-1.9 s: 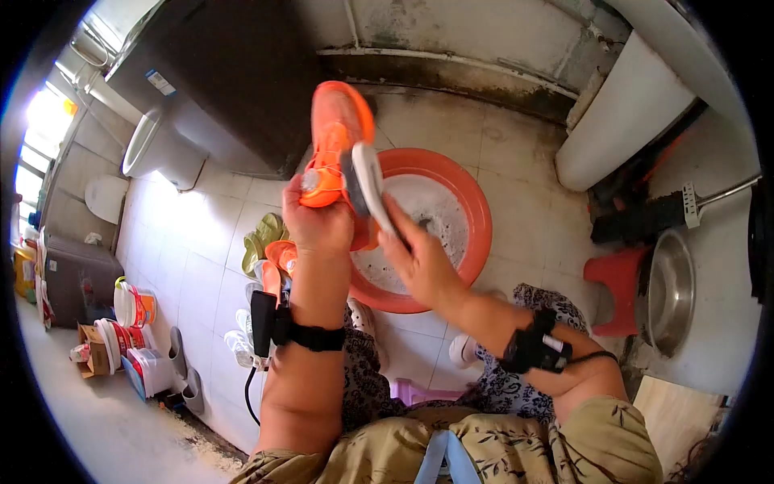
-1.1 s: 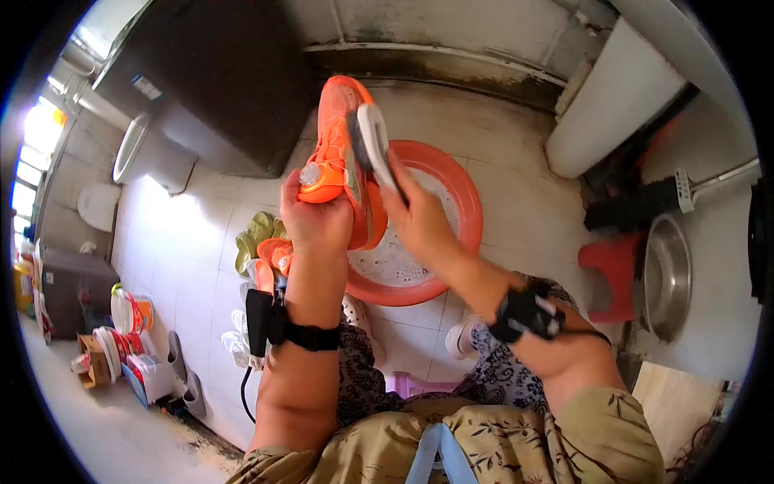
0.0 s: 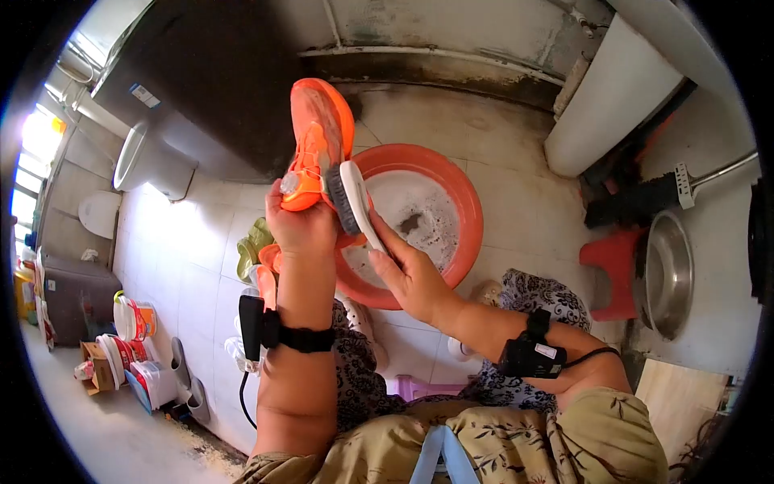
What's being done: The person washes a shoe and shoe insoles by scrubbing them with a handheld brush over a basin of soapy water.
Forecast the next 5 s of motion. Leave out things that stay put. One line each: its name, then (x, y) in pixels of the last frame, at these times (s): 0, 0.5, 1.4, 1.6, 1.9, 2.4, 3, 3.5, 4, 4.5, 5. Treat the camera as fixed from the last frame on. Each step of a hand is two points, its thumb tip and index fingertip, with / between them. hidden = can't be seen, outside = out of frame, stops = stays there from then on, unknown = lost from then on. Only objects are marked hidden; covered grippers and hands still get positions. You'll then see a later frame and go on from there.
orange sneaker: (319, 151) (334, 163) (310, 189) (311, 187) (323, 186) (315, 187) (324, 188) (323, 199) (321, 195) (329, 204) (332, 205)
white and grey scrub brush: (358, 206) (376, 170) (369, 177) (396, 156) (407, 141) (381, 159) (417, 139) (407, 169) (357, 219) (375, 203) (391, 179)
left hand: (280, 174)/(300, 149) (342, 173)/(349, 156) (345, 197)/(351, 187) (333, 184)/(349, 178) (337, 188)/(355, 176) (345, 192)/(356, 207) (364, 197)/(369, 209) (366, 202)/(364, 201) (371, 221)/(369, 211) (376, 216)/(376, 216) (377, 211)/(379, 198)
right hand: (374, 248)/(377, 205) (400, 206)/(400, 167) (395, 214)/(391, 168) (403, 193)/(406, 154) (410, 179)/(413, 141) (409, 188)/(409, 153) (422, 172)/(426, 153) (427, 205)/(420, 166) (397, 240)/(380, 201) (405, 236)/(393, 198) (410, 215)/(403, 182)

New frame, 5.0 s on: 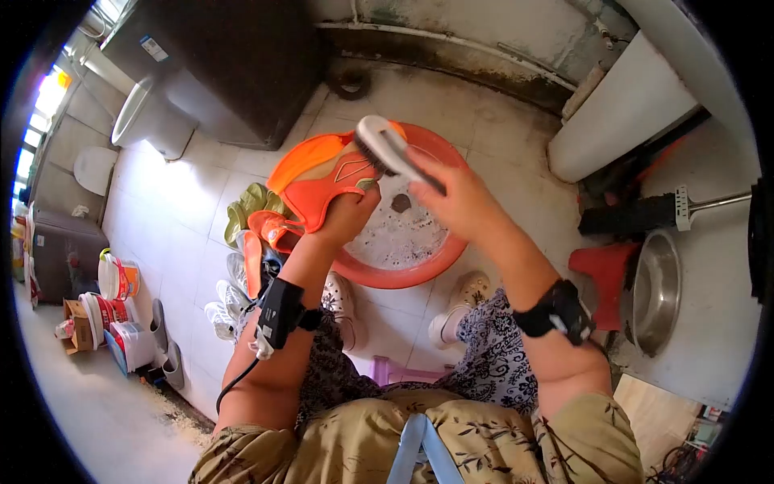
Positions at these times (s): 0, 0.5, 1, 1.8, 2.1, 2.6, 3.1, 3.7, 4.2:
orange sneaker: (329, 173) (317, 164) (309, 162) (320, 153) (360, 141) (354, 147) (343, 136) (388, 151) (411, 166)
white and grey scrub brush: (393, 151) (375, 155) (358, 171) (360, 174) (357, 177) (398, 139) (386, 143) (464, 98) (475, 83)
left hand: (374, 183)/(378, 171) (373, 186)/(367, 181) (383, 200)/(373, 181) (373, 194)/(372, 176) (303, 144)/(353, 130) (270, 145)/(349, 126) (265, 141)/(338, 122) (315, 140)/(370, 133) (423, 240)/(421, 187)
right hand: (408, 190)/(404, 157) (407, 186)/(406, 151) (396, 196)/(391, 153) (393, 212)/(390, 160) (388, 216)/(383, 166) (407, 188)/(411, 144) (420, 175)/(420, 133) (444, 117)/(449, 117) (451, 114)/(464, 111)

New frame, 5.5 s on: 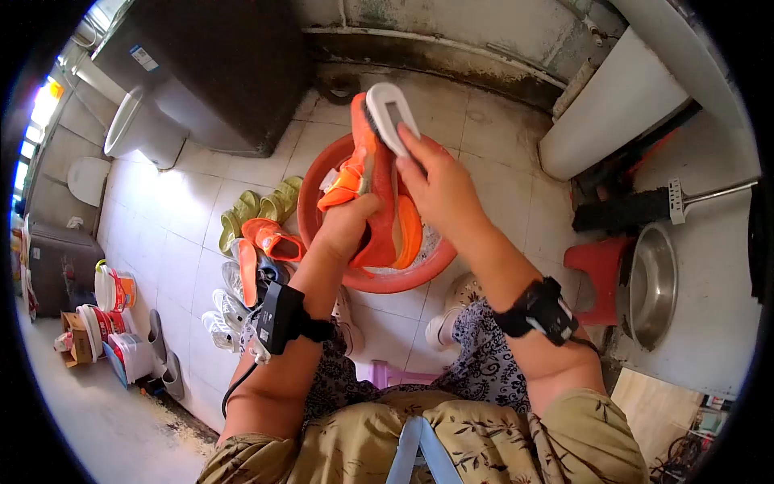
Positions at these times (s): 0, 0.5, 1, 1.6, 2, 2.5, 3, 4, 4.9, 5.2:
orange sneaker: (375, 188) (360, 187) (343, 179) (310, 155) (321, 149) (324, 148) (300, 155) (306, 149) (345, 173) (289, 154)
white and grey scrub brush: (394, 123) (369, 142) (365, 154) (347, 211) (344, 190) (345, 190) (344, 217) (351, 188) (373, 129) (339, 223)
left hand: (381, 195)/(381, 155) (323, 143)/(353, 131) (332, 146)/(340, 133) (285, 137)/(303, 132) (283, 138)/(325, 134) (262, 145)/(328, 126) (295, 138)/(305, 131) (312, 154)/(312, 136) (332, 165)/(334, 138) (278, 147)/(283, 135)
right hand: (407, 162)/(410, 134) (380, 175)/(380, 141) (374, 188)/(373, 156) (363, 249)/(360, 211) (361, 231)/(356, 192) (363, 232)/(357, 192) (365, 256)/(359, 215) (376, 242)/(372, 200) (381, 179)/(382, 138) (354, 268)/(346, 221)

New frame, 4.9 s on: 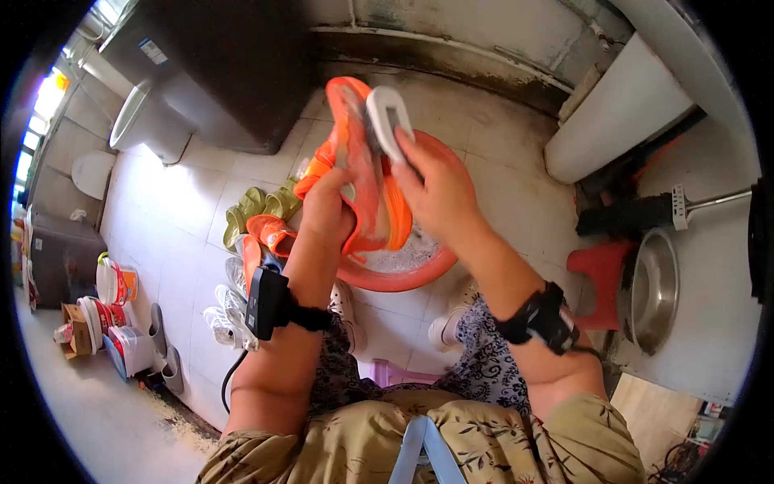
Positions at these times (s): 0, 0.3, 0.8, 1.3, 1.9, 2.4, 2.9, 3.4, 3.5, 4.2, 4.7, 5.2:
orange sneaker: (360, 169) (304, 149) (316, 147) (334, 147) (324, 147) (353, 158) (347, 157) (315, 150) (310, 153) (327, 167) (318, 161) (330, 167)
white and grey scrub brush: (392, 127) (354, 219) (346, 205) (361, 160) (352, 200) (429, 141) (409, 159) (402, 140) (364, 180) (391, 128) (366, 176) (385, 127)
left hand: (348, 161)/(350, 135) (293, 141)/(298, 129) (298, 131)/(320, 131) (322, 137)/(348, 125) (296, 132)/(319, 128) (311, 132)/(336, 117) (352, 143)/(356, 140) (332, 133)/(345, 136) (320, 141)/(342, 136) (340, 147)/(356, 140) (332, 139)/(350, 136) (334, 140)/(352, 135)
right hand: (398, 176)/(400, 136) (367, 264)/(361, 217) (362, 238)/(357, 194) (372, 186)/(371, 150) (364, 245)/(356, 201) (407, 159)/(442, 121) (396, 162)/(406, 149) (394, 203)/(398, 160) (376, 231)/(364, 195) (392, 169)/(389, 133) (387, 212)/(379, 177) (393, 170)/(388, 136)

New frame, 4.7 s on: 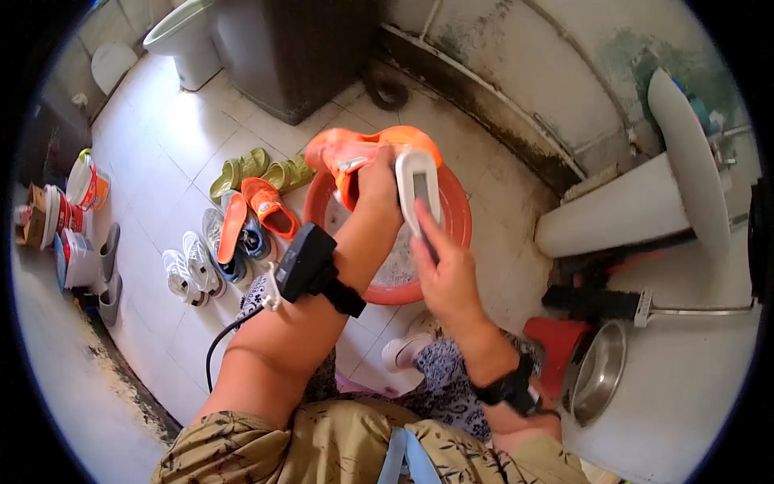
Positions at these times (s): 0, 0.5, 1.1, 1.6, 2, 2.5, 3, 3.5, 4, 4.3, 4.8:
orange sneaker: (365, 157) (373, 168) (360, 164) (356, 165) (363, 158) (368, 175) (414, 166) (431, 187) (432, 183) (413, 163) (410, 172)
white and grey scrub brush: (418, 194) (453, 159) (415, 192) (439, 167) (429, 194) (455, 163) (491, 167) (487, 175) (489, 158) (430, 189) (442, 173)
left hand: (389, 143)/(405, 148) (390, 145)/(406, 148) (373, 139)/(390, 142) (386, 143)/(403, 148) (401, 136)/(415, 144) (416, 155)/(427, 168) (405, 143)/(424, 146) (420, 150)/(438, 162) (440, 153)/(455, 166) (390, 123)/(424, 133) (398, 139)/(423, 132)
right hand: (425, 234)/(430, 200) (444, 199)/(450, 167) (421, 214)/(428, 177) (424, 219)/(429, 184) (425, 240)/(428, 202) (449, 207)/(452, 177) (465, 191)/(501, 161) (463, 211)/(482, 161) (468, 201)/(488, 159) (431, 237)/(441, 198) (449, 200)/(457, 168)

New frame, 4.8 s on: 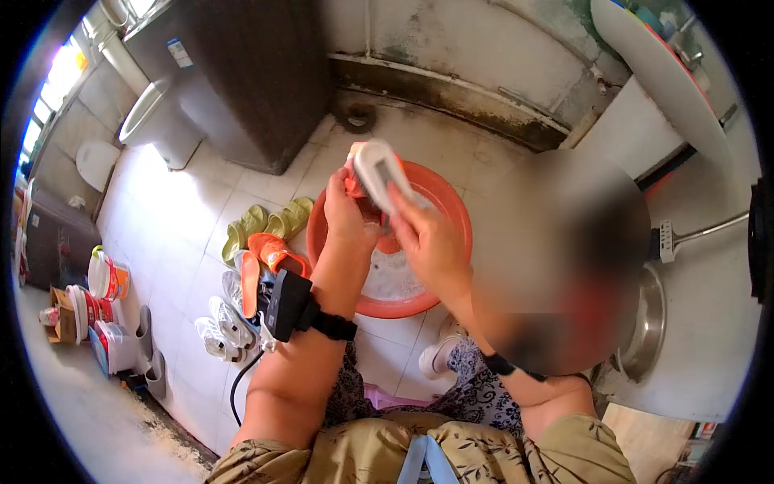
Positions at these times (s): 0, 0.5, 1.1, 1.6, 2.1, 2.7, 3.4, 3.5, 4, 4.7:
orange sneaker: (363, 188) (360, 178) (367, 199) (346, 200) (342, 207) (375, 204) (381, 170) (372, 187) (395, 207) (353, 177)
white and grey scrub brush: (383, 179) (381, 184) (398, 166) (381, 179) (372, 186) (417, 173) (377, 192) (397, 160) (427, 155) (383, 203)
left hand: (340, 163)/(362, 148) (334, 162)/(361, 154) (345, 163)/(376, 158) (353, 162)/(372, 157) (346, 160)/(373, 155) (335, 164)/(357, 162) (343, 157)/(379, 153) (345, 155)/(374, 147) (367, 162)/(395, 158) (312, 143)/(346, 140)
right hand: (398, 201)/(397, 169) (389, 236)/(384, 203) (401, 216)/(399, 184) (388, 211)/(385, 181) (387, 233)/(380, 198) (391, 213)/(390, 180) (396, 222)/(393, 185) (410, 196)/(411, 159) (414, 185)/(425, 156) (392, 248)/(395, 206)

